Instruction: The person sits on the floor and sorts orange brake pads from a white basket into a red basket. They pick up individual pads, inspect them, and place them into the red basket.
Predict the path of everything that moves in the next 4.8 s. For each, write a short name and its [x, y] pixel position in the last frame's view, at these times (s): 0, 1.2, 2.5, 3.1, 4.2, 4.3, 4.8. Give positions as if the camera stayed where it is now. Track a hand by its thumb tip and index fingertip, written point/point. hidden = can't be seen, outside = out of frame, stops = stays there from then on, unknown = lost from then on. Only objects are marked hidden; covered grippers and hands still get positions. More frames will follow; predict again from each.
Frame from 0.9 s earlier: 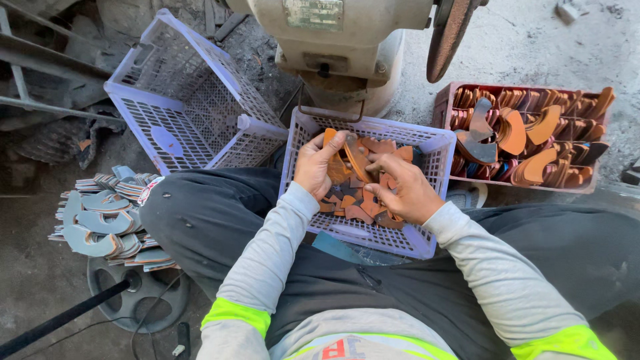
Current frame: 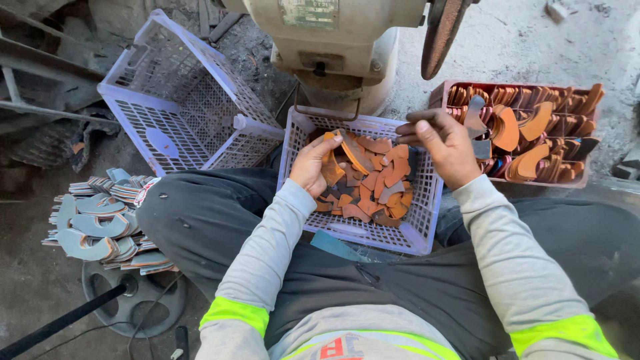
curved brown-orange brake pad bunch: [354, 152] [354, 152] [448, 128] [477, 114] stops
small stack of orange brake pads: [331, 163] [334, 158] [354, 157] [346, 154] [398, 165] [425, 150] [445, 127]
left hand: [335, 137]/[341, 133] [339, 136]/[346, 126] [370, 156]/[366, 152] [360, 152]/[359, 150] [383, 156]/[398, 152] [393, 164]/[396, 163] [362, 190]/[367, 170]
right hand: [419, 124]/[409, 120] [369, 178]/[365, 163] [444, 139]/[449, 122] [481, 98]/[497, 90] [404, 172]/[403, 166] [429, 153]/[428, 148] [457, 133]/[457, 126]

